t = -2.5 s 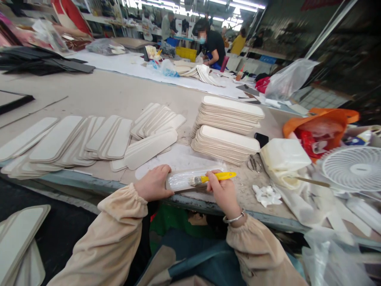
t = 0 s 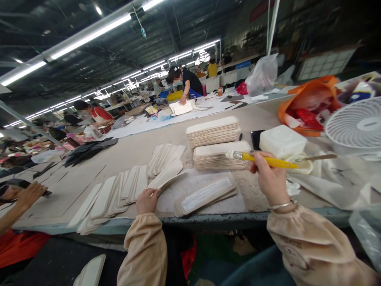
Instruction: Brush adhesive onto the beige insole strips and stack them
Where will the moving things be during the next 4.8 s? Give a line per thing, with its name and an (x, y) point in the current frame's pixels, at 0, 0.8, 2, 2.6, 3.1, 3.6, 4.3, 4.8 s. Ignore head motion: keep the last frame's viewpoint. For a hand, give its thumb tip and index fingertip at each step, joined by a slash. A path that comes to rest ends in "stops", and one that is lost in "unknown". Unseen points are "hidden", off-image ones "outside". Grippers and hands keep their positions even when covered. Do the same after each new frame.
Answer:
yellow-handled glue brush: (262, 160) (256, 163) (252, 164) (252, 165) (251, 165) (254, 165) (240, 172) (236, 174)
off-white insole strip: (166, 175) (164, 177) (164, 177) (163, 178) (164, 178) (165, 186) (206, 190) (205, 189)
off-white insole strip: hidden (172, 184) (166, 188) stops
left hand: (157, 189)/(158, 191) (164, 195)/(162, 193) (165, 195)/(159, 191) (162, 194)/(159, 194) (161, 193)/(160, 193) (160, 191)/(162, 193) (194, 193)/(193, 192) (180, 198)/(179, 189)
right hand: (256, 155)/(252, 156) (248, 159)/(245, 159) (245, 160)/(243, 161) (244, 160)/(243, 161) (243, 161)/(242, 162) (247, 161)/(244, 161) (225, 176)/(236, 171) (223, 178)/(235, 172)

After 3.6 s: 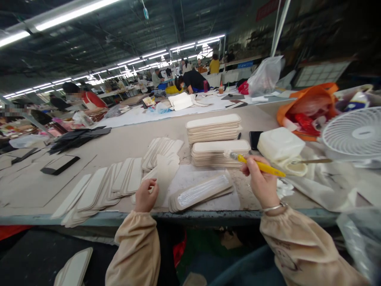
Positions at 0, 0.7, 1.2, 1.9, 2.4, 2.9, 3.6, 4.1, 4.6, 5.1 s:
yellow-handled glue brush: (256, 164) (240, 170) (235, 172) (233, 174) (232, 174) (254, 169) (240, 178) (240, 174) (224, 156) (219, 151)
beige backing strip: (202, 191) (202, 191) (202, 191) (202, 191) (202, 191) (202, 191) (202, 191) (199, 191) (193, 184) (195, 182)
off-white insole strip: (161, 180) (205, 186) (203, 185) (204, 187) (203, 188) (201, 191) (201, 190) (199, 191) (194, 183) (197, 182)
left hand: (156, 184)/(157, 187) (191, 189)/(190, 187) (177, 193)/(175, 184) (177, 192)/(180, 185) (181, 196)/(181, 190) (180, 195)/(181, 192) (181, 193)/(181, 192) (183, 191)/(184, 184) (197, 174)/(197, 177) (196, 174)/(198, 176)
right hand: (249, 160)/(245, 160) (224, 174)/(236, 169) (221, 176)/(234, 170) (222, 179)/(230, 173) (221, 179)/(229, 175) (239, 173)/(247, 169) (228, 183)/(235, 177) (225, 180)/(237, 175) (211, 165)/(224, 157) (205, 156)/(219, 151)

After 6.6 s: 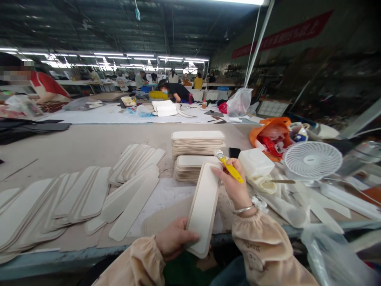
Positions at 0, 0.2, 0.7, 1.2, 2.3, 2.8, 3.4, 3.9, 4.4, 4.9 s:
yellow-handled glue brush: (229, 167) (231, 166) (238, 168) (246, 166) (246, 159) (194, 207) (181, 212) (209, 193) (218, 192) (173, 220)
beige backing strip: (204, 210) (204, 209) (209, 200) (212, 199) (206, 161) hidden hidden hidden hidden hidden
off-white insole strip: (204, 209) (204, 209) (209, 199) (211, 198) (206, 160) stops
left hand: (202, 238)/(209, 236) (203, 239)/(209, 239) (194, 221)/(203, 220) (197, 222)/(198, 219) (175, 166)/(171, 163) (165, 247)/(159, 213) (163, 240)/(159, 216) (159, 240)/(158, 214) (161, 239)/(159, 214) (161, 242)/(158, 218)
right hand: (215, 169)/(228, 165) (216, 169)/(228, 165) (224, 168)/(237, 165) (232, 167)/(245, 163) (233, 159)/(241, 156) (191, 199)/(187, 207) (174, 206)/(174, 213) (205, 190)/(205, 198) (213, 188)/(211, 195) (169, 214)/(169, 222)

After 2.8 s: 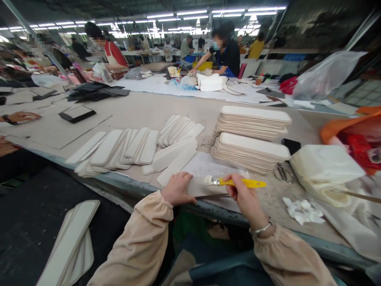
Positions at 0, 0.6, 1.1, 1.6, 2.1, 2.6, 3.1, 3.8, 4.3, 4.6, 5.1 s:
yellow-handled glue brush: (235, 183) (218, 183) (250, 176) (264, 178) (210, 186) (251, 183) (269, 184) (225, 179) (231, 179) (217, 186) (276, 181)
left hand: (196, 204)/(193, 178) (195, 198)/(193, 180) (192, 198)/(193, 179) (194, 197)/(194, 178) (194, 199)/(193, 181) (194, 195)/(193, 178) (193, 195)/(193, 179) (194, 199)/(193, 180) (195, 199)/(192, 181) (193, 196)/(192, 180) (193, 195)/(191, 180)
right hand: (235, 174)/(226, 181) (213, 175)/(211, 182) (247, 172)/(243, 180) (259, 173)/(253, 179) (208, 180)/(205, 186) (246, 178)/(241, 185) (261, 178)/(255, 179) (220, 173)/(215, 178) (225, 174)/(221, 180) (213, 181)/(209, 187) (269, 175)/(264, 183)

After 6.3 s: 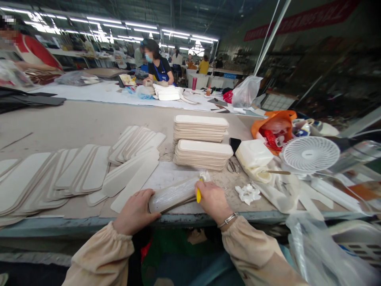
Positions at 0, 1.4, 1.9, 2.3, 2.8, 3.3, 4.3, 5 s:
yellow-handled glue brush: (199, 189) (230, 177) (235, 167) (220, 175) (214, 176) (213, 178) (207, 180) (213, 187)
off-white insole strip: (135, 185) (127, 176) (181, 180) (184, 188) (181, 185) (180, 188) (178, 191) (178, 193)
left hand: (157, 213)/(155, 195) (127, 194)/(122, 193) (161, 190)/(155, 195) (162, 189)/(162, 194) (146, 193)/(150, 192) (154, 216)/(154, 189) (151, 214)/(155, 200) (156, 202)/(156, 192)
right hand: (199, 191)/(197, 192) (226, 171)/(219, 173) (220, 177)/(228, 168) (206, 179)/(215, 174) (202, 181)/(210, 174) (202, 183)/(208, 177) (204, 186)/(199, 182) (207, 189)/(207, 189)

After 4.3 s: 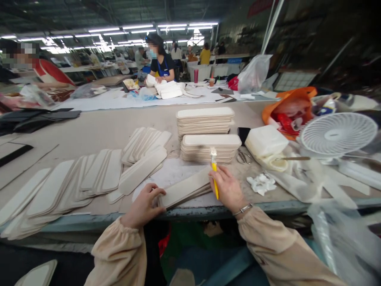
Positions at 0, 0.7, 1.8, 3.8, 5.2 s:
yellow-handled glue brush: (215, 173) (221, 180) (230, 159) (248, 147) hidden
beige backing strip: (186, 188) (188, 188) (182, 185) (218, 181) (222, 180)
off-white insole strip: (186, 186) (187, 188) (184, 184) (218, 180) (221, 180)
left hand: (163, 208)/(165, 195) (167, 197)/(167, 188) (189, 179)/(191, 173) (211, 210)/(217, 195) (213, 208)/(216, 202)
right hand: (212, 179)/(207, 176) (215, 182)/(216, 182) (212, 166)/(228, 158) (232, 146)/(246, 145) unknown

